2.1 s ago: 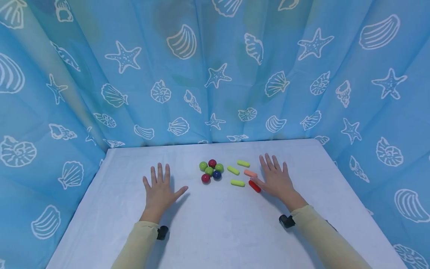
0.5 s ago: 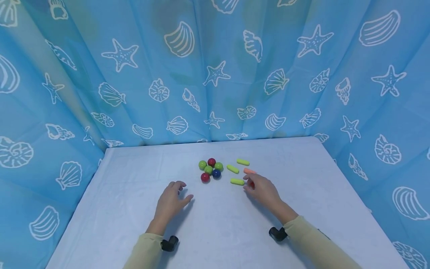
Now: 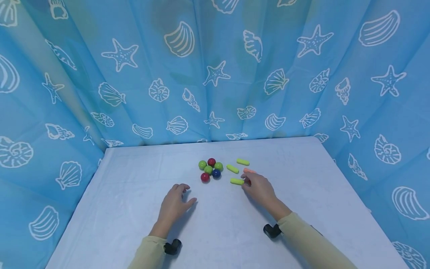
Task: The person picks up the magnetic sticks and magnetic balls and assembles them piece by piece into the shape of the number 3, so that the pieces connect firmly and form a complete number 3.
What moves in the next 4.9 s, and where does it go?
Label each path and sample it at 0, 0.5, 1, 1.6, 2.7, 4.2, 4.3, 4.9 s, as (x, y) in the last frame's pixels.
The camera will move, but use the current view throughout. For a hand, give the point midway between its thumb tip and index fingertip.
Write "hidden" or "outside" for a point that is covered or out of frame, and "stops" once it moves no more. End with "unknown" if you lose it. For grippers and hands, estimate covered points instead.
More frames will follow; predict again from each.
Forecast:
yellow-green magnetic stick: (237, 182) (236, 182) (235, 186) (233, 191) (227, 197) (222, 203) stops
right hand: (244, 180) (243, 182) (242, 185) (239, 189) (234, 196) (230, 201) stops

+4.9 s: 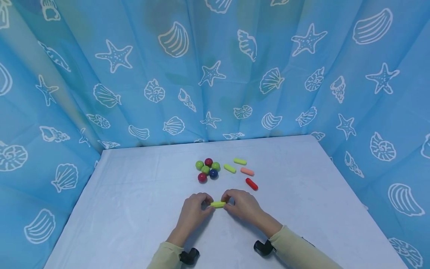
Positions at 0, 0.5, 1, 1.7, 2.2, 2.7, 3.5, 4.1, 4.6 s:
right hand: (226, 202) (226, 200) (228, 188) (223, 176) (220, 172) (216, 171) (217, 172) (218, 175) (220, 177)

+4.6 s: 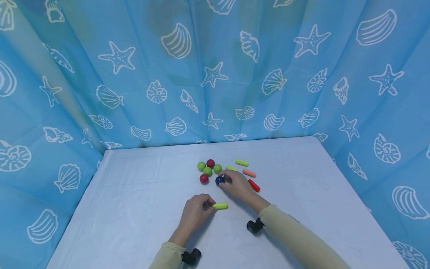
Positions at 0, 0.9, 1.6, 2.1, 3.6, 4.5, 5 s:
dark blue magnetic ball: (220, 181) (224, 188) (229, 193) (231, 197) stops
left hand: (219, 203) (219, 203) (219, 203) (218, 201) (215, 195) (205, 181) (206, 177)
right hand: (222, 178) (226, 185) (231, 191) (232, 194) stops

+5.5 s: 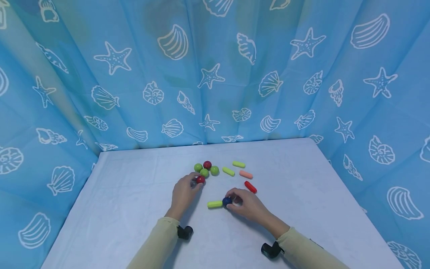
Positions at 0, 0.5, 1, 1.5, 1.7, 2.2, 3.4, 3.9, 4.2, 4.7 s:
red magnetic ball: (200, 180) (200, 182) (200, 185) (201, 189) (201, 192) (201, 196) (202, 203) stops
left hand: (205, 178) (205, 179) (206, 183) (206, 188) (206, 190) (206, 194) (207, 201) (208, 201) (207, 200) (211, 198)

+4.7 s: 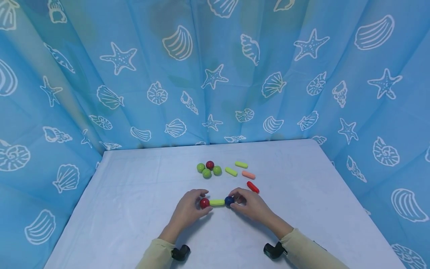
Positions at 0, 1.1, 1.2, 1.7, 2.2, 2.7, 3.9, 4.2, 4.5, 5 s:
red magnetic stick: (253, 187) (253, 187) (253, 187) (253, 187) (253, 187) (253, 187) (247, 188) (243, 188) (238, 189) (235, 189)
left hand: (214, 198) (231, 198) stops
right hand: (232, 198) (234, 198) (234, 198) (236, 196) (246, 186) (252, 182) (247, 184) (243, 185) (239, 186) (235, 187)

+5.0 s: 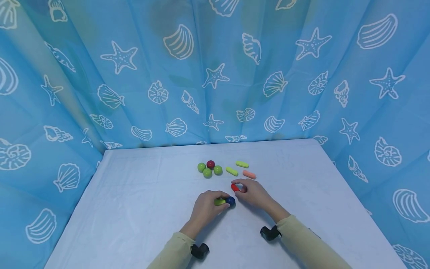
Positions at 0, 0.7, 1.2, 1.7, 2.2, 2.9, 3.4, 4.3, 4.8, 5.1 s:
right hand: (236, 186) (234, 185) (232, 184) (232, 185) (232, 185) (232, 185) (232, 183) (228, 172) (225, 168) (223, 167)

